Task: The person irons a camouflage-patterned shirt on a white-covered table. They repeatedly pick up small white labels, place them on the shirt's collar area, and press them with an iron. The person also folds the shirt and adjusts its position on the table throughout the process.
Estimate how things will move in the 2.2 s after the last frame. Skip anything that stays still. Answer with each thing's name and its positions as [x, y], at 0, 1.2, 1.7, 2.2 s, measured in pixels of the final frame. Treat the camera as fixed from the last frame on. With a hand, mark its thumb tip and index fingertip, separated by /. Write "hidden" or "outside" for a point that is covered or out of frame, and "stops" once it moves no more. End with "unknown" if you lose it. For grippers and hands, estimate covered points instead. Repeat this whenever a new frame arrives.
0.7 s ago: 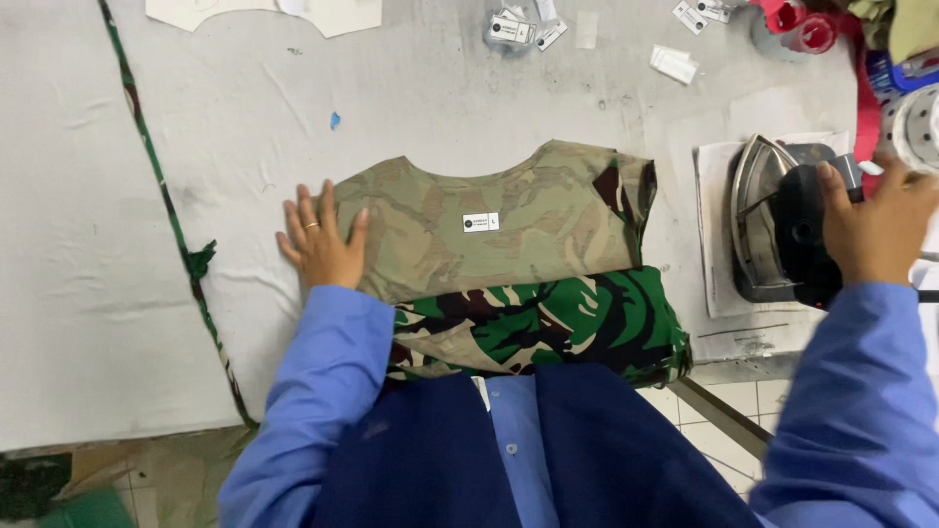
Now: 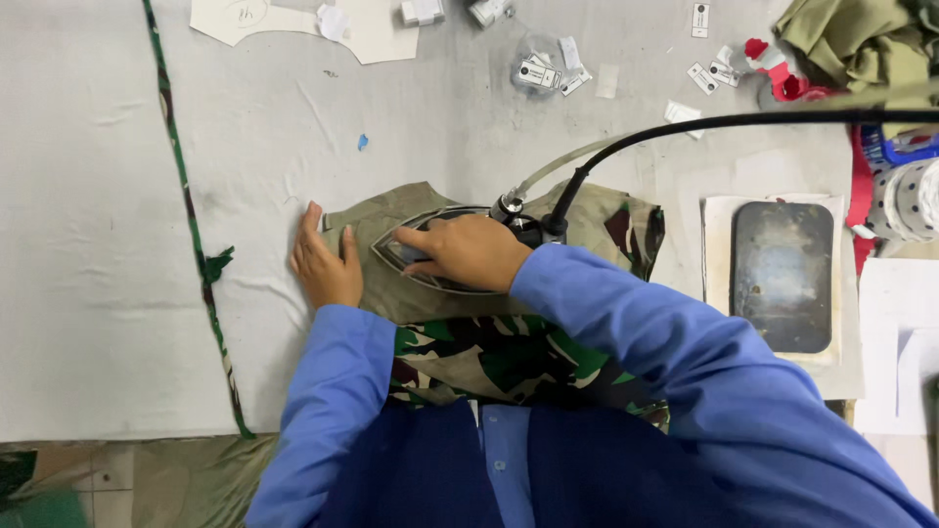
black steam iron: [458, 249] [805, 292] stops
camouflage shirt panel: [506, 359] [503, 337] [499, 295] [503, 303]
left hand: [347, 231]/[313, 208] [441, 279]/[419, 263] [393, 203]/[387, 208] [418, 234]/[388, 236]
right hand: [416, 275]/[401, 231] [568, 317]/[562, 288] [591, 202]/[604, 199] [591, 216]/[615, 223]

